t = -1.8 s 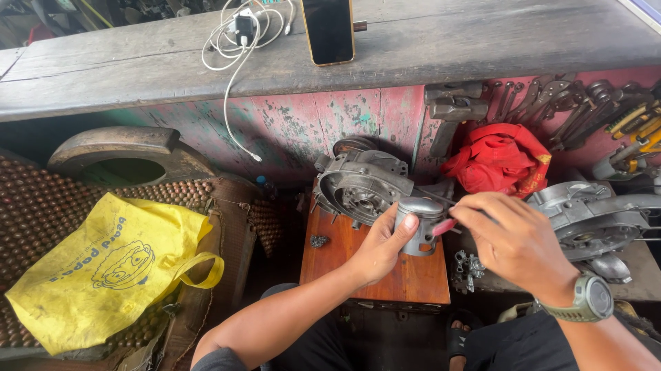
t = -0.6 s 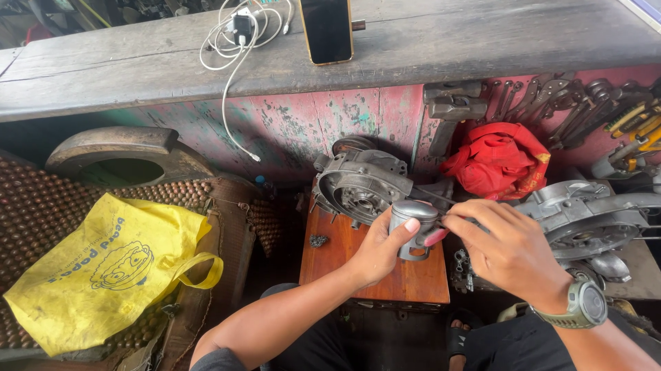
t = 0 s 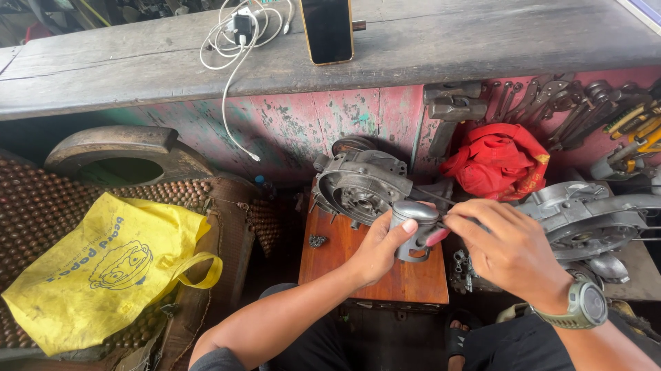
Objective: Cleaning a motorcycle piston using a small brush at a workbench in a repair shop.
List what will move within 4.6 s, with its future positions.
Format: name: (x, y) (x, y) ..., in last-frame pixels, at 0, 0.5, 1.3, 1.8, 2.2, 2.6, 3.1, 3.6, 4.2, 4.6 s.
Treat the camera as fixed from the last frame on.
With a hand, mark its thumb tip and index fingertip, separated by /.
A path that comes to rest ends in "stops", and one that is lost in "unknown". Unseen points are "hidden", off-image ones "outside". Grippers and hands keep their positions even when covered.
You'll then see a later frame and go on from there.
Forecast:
left hand: (414, 221)/(432, 211) (412, 221)/(419, 208) (413, 219)/(420, 213) (412, 216)/(426, 212) (416, 219)/(428, 209) (402, 208)/(431, 208) (399, 207)/(436, 219) (402, 208)/(434, 225) (403, 210)/(435, 219) (402, 210)/(435, 218)

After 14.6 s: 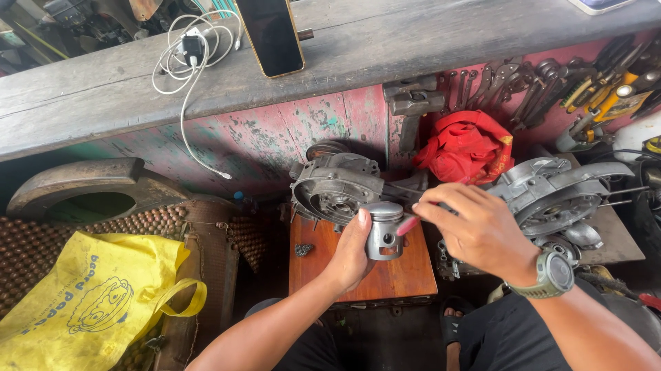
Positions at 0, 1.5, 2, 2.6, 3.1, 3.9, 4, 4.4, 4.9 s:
small pink brush: (409, 224) (409, 224) (405, 229) (404, 231) (406, 227) (403, 235) (410, 224) (406, 229) (404, 231)

